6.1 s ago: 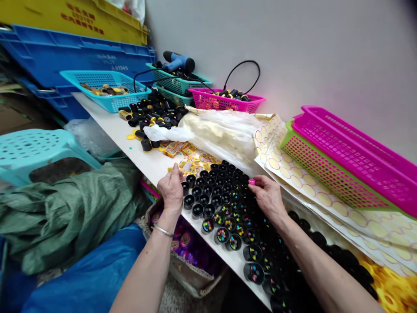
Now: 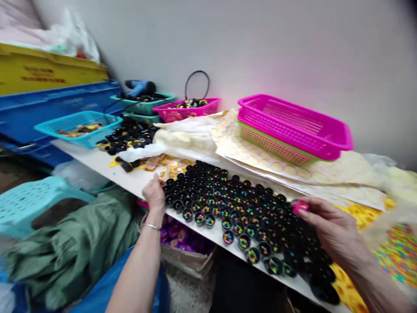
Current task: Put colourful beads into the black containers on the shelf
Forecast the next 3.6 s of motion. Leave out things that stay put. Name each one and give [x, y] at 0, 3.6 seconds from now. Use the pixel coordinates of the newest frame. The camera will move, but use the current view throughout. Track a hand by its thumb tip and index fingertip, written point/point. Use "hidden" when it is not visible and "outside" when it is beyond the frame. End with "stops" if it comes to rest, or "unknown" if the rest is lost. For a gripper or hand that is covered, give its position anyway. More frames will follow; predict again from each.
small pink scoop cap: [300, 207] [229, 180]
left hand: [153, 175]/[160, 182] [161, 177]/[167, 184]
right hand: [299, 212]/[298, 201] [228, 181]/[228, 178]

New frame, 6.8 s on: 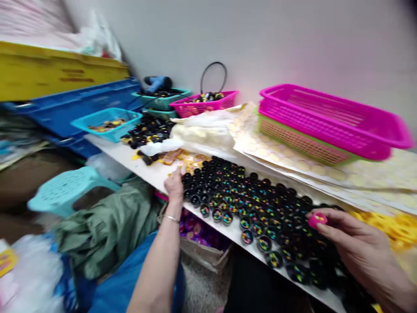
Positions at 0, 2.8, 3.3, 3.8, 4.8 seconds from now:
small pink scoop cap: [317, 221] outside outside outside [228, 184]
right hand: [316, 225]/[314, 213] outside [405, 257]/[395, 251] outside [228, 187]/[225, 187]

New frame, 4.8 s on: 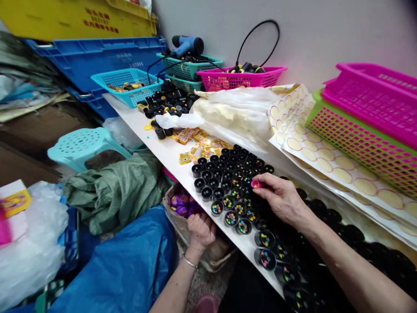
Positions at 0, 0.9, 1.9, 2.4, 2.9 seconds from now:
small pink scoop cap: [256, 184] hidden outside outside outside
left hand: [214, 221]/[211, 226] [214, 221]/[212, 225] [215, 213]/[215, 212] unknown
right hand: [255, 189]/[251, 187] [231, 187]/[231, 188] outside outside outside

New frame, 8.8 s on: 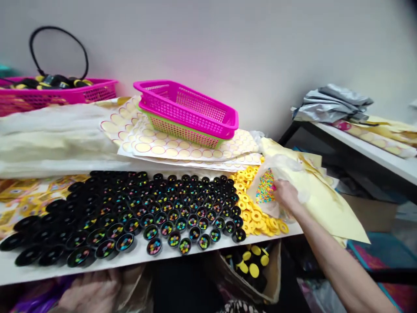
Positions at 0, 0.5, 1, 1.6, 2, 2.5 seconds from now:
small pink scoop cap: [274, 187] [262, 184] [224, 198] [73, 241] [66, 239] [63, 242]
right hand: [275, 189]/[272, 190] [260, 187]/[259, 185] [221, 203]/[220, 195] [78, 243]/[72, 246] [69, 237]/[72, 244] [74, 234]/[74, 245]

